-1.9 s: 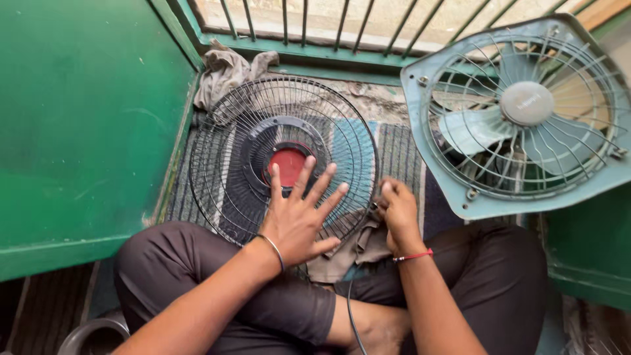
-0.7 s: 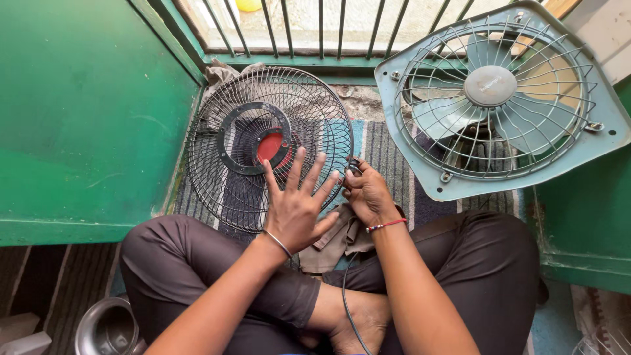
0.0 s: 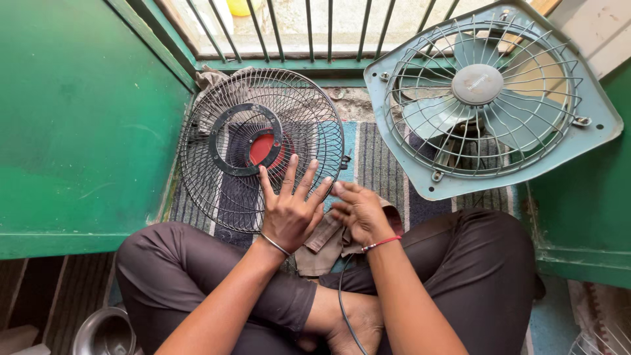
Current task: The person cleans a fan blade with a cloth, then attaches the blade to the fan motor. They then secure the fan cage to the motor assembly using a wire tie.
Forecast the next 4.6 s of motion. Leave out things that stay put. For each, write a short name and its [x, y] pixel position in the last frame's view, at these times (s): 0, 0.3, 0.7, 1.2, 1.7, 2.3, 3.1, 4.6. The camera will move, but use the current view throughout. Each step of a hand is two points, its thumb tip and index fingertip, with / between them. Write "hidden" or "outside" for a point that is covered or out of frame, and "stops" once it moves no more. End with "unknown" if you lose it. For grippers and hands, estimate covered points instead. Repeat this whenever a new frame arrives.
black wire fan cage with red center cap: [261, 151] [260, 149] [257, 146] [255, 144] [259, 141] [257, 145] [255, 153] [251, 167]
left hand: [320, 204]/[328, 178] [320, 200]/[326, 173] [318, 197]/[323, 169] [319, 194]/[317, 158] [316, 191]/[311, 162] [312, 195]/[314, 174] [323, 171]/[318, 148] [312, 179]/[329, 157]
right hand: [339, 184]/[337, 181] [339, 186]/[332, 181] [337, 181]/[331, 180] [332, 180]/[324, 175] [330, 177]/[329, 182] [326, 183]/[327, 186] [341, 157]/[347, 147] [334, 159]/[328, 155]

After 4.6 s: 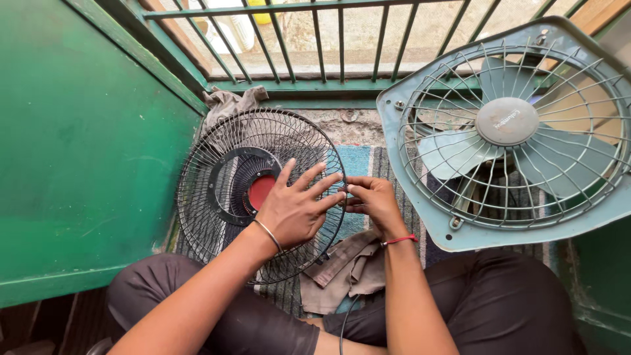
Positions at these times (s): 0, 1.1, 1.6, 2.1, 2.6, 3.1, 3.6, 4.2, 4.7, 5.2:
left hand: [324, 214]/[342, 190] [329, 216]/[341, 195] [329, 217]/[342, 194] [332, 209]/[343, 190] [337, 220]/[348, 193] [317, 254]/[317, 215] stops
right hand: [349, 186]/[343, 180] [347, 200]/[341, 183] [350, 200]/[344, 180] [343, 219]/[343, 213] [336, 257]/[342, 263] [340, 255]/[340, 258] [342, 253]/[343, 258] stops

